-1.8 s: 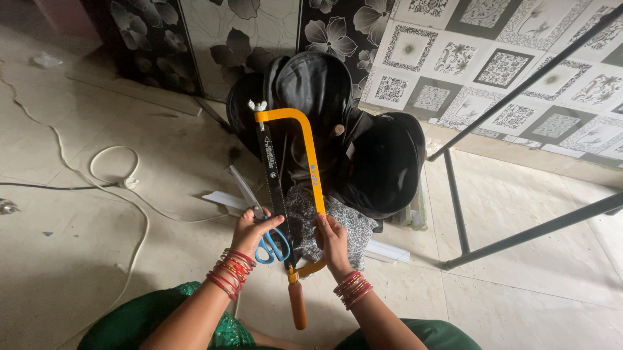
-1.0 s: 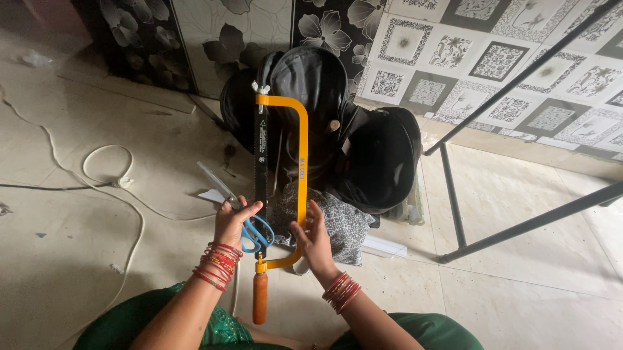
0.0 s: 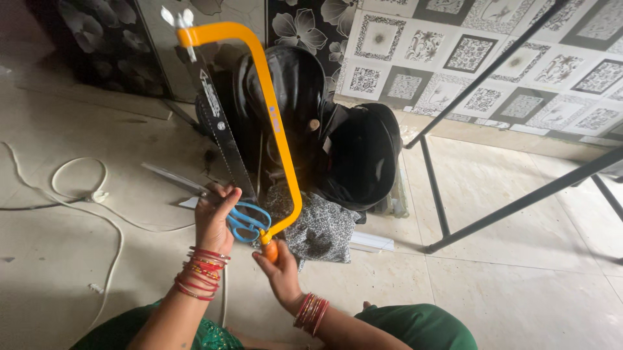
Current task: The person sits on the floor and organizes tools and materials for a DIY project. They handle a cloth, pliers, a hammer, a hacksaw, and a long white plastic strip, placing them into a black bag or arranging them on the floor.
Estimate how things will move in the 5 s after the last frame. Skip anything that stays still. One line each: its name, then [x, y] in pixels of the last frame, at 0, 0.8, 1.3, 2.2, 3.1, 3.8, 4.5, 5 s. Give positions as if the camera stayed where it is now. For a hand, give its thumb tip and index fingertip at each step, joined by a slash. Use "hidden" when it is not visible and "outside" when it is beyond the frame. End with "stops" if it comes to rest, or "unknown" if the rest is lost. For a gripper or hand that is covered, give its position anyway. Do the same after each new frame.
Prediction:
yellow hacksaw with orange handle: [249, 141] [435, 148] [416, 173] [419, 179] [423, 183] stops
blue-handled scissors: [222, 204] [268, 233] [268, 236] [266, 236] [266, 239] stops
left hand: [236, 194]/[222, 197] [286, 234]/[277, 236] [282, 241]/[278, 244] [280, 240]/[277, 243] [281, 242]/[276, 245] [281, 243]/[278, 246] stops
right hand: [255, 256]/[262, 245] [422, 197]/[424, 201] [413, 209]/[415, 212] [422, 221]/[424, 222] [435, 222]/[444, 217] [441, 226]/[437, 211] [439, 216]/[442, 209] [388, 215]/[406, 196]

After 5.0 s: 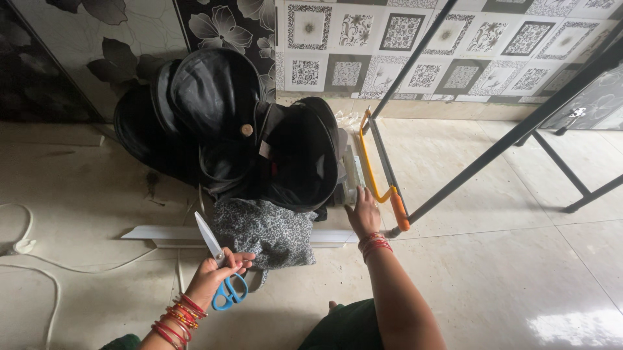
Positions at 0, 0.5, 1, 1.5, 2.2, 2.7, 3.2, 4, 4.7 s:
yellow hacksaw with orange handle: [379, 163] [379, 163] [379, 163] [379, 163] [379, 163] [379, 163] [377, 163] [373, 163] [360, 173]
blue-handled scissors: [221, 262] [231, 267] [231, 267] [222, 257] [219, 258] [220, 259] [221, 260] [220, 261] [185, 249]
left hand: [238, 265]/[233, 270] [250, 272]/[244, 276] [250, 272]/[245, 277] [237, 260]/[235, 263] [233, 259]/[232, 261] [234, 260]/[233, 262] [235, 262]/[234, 263] [233, 263]/[231, 263] [194, 243]/[199, 229]
right hand: [347, 206]/[360, 185] [340, 206]/[352, 183] [344, 208]/[357, 190] [340, 179]/[358, 159] [333, 214]/[339, 212] [357, 196]/[362, 189] [358, 196]/[363, 191] [366, 169]/[378, 163] [191, 280]/[191, 246]

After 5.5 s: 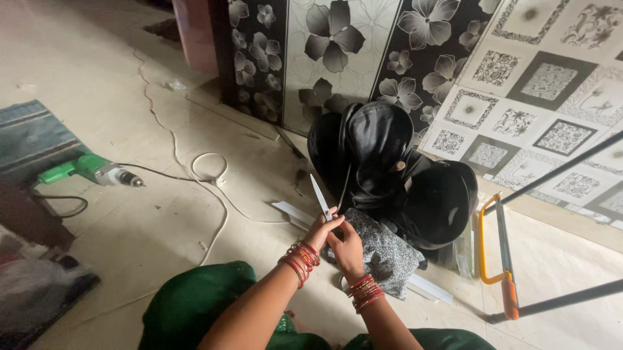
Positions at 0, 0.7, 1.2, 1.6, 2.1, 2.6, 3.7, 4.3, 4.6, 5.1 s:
blue-handled scissors: [327, 214] [297, 195] [266, 194] [269, 246] stops
flat metal file with black handle: [289, 142] [289, 142] [289, 142] [289, 142] [286, 127] [279, 132] [198, 115] [242, 150] [258, 172] [252, 194]
long white plastic strip: [232, 116] [232, 116] [232, 116] [232, 116] [232, 116] [232, 116] [196, 122] [223, 134] [236, 153] [238, 153]
left hand: [341, 217]/[337, 209] [289, 207]/[287, 198] [243, 210]/[249, 201] [258, 201]/[255, 193] [269, 195]/[263, 188] [267, 194]/[262, 188] [243, 186]/[239, 186] [244, 191]/[237, 189] [250, 202]/[241, 198] [243, 206]/[232, 199]
right hand: [327, 232]/[334, 219] [288, 205]/[289, 204] [259, 195]/[261, 192] [266, 215]/[269, 213] [290, 147]/[294, 136] [290, 151]/[293, 152] [220, 129]/[210, 122] [264, 169]/[256, 160] [281, 193]/[276, 180] [267, 219]/[271, 209]

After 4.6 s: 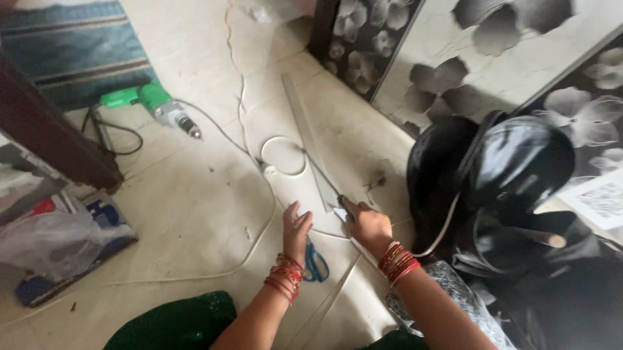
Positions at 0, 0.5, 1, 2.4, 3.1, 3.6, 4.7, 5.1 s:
flat metal file with black handle: [329, 183] [315, 214] [310, 215] [314, 222] stops
long white plastic strip: [308, 144] [312, 150] [312, 150] [291, 165] [266, 143] [277, 149] [257, 193] [263, 209]
left hand: [308, 216]/[298, 203] [299, 221]/[288, 204] [290, 220]/[282, 206] [295, 220]/[290, 208] [301, 242]/[298, 231] [291, 228]/[290, 214] [280, 224]/[279, 212] [290, 232]/[290, 222]
right hand: [348, 219]/[347, 198] [320, 242]/[328, 229] [313, 250]/[323, 233] [317, 241]/[324, 230] [302, 276]/[318, 264] [287, 293]/[305, 283] [335, 268]/[340, 241] [325, 271]/[340, 239]

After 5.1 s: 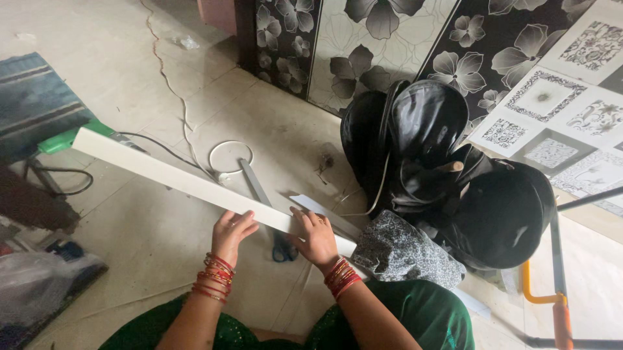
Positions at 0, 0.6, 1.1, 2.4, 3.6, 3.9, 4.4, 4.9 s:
long white plastic strip: [214, 193] [229, 198] [229, 210] [228, 221] [386, 257] [418, 271] [417, 270] [421, 274]
black-and-white patterned cloth bundle: [407, 253] [407, 253] [387, 255] [294, 245] [294, 237] [296, 232] [285, 230] [290, 226]
left hand: [249, 214]/[248, 207] [264, 219]/[264, 206] [264, 217]/[267, 206] [267, 204]/[262, 192] [316, 250]/[313, 228] [290, 261]/[302, 226] [261, 247]/[273, 221] [269, 238]/[281, 217]
right hand: [288, 239]/[293, 207] [291, 240]/[295, 202] [372, 254]/[375, 218] [338, 223]/[345, 214] [418, 271]/[417, 273] [438, 292]/[441, 299] [417, 278]/[435, 288] [373, 248]/[388, 247]

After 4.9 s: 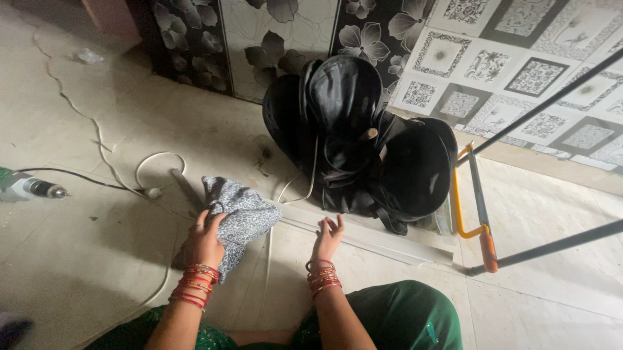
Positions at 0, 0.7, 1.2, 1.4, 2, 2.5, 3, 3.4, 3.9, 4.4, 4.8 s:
flat metal file with black handle: [190, 192] [190, 192] [190, 192] [190, 192] [190, 192] [190, 192] [190, 192] [190, 192] [190, 192] [195, 204] [204, 207]
black-and-white patterned cloth bundle: [234, 222] [241, 230] [244, 227] [247, 227] [236, 234] [236, 231] [491, 107] [484, 179] [471, 198] stops
left hand: [216, 240]/[223, 215] [243, 252]/[218, 217] [222, 224]/[236, 220] [227, 227]/[241, 224] [215, 228]/[226, 223] [218, 222]/[231, 215] [229, 221]/[242, 210] [233, 220]/[242, 208] [198, 217]/[201, 213] [174, 224]/[169, 220] [181, 230]/[175, 228]
right hand: [323, 221]/[337, 216] [256, 243]/[272, 212] [256, 234]/[270, 208] [255, 235]/[266, 210] [251, 240]/[247, 223] [249, 242]/[250, 219] [466, 141]/[508, 122] [474, 195]/[496, 173] [418, 120]/[413, 108] [216, 235]/[218, 219] [230, 253]/[239, 229]

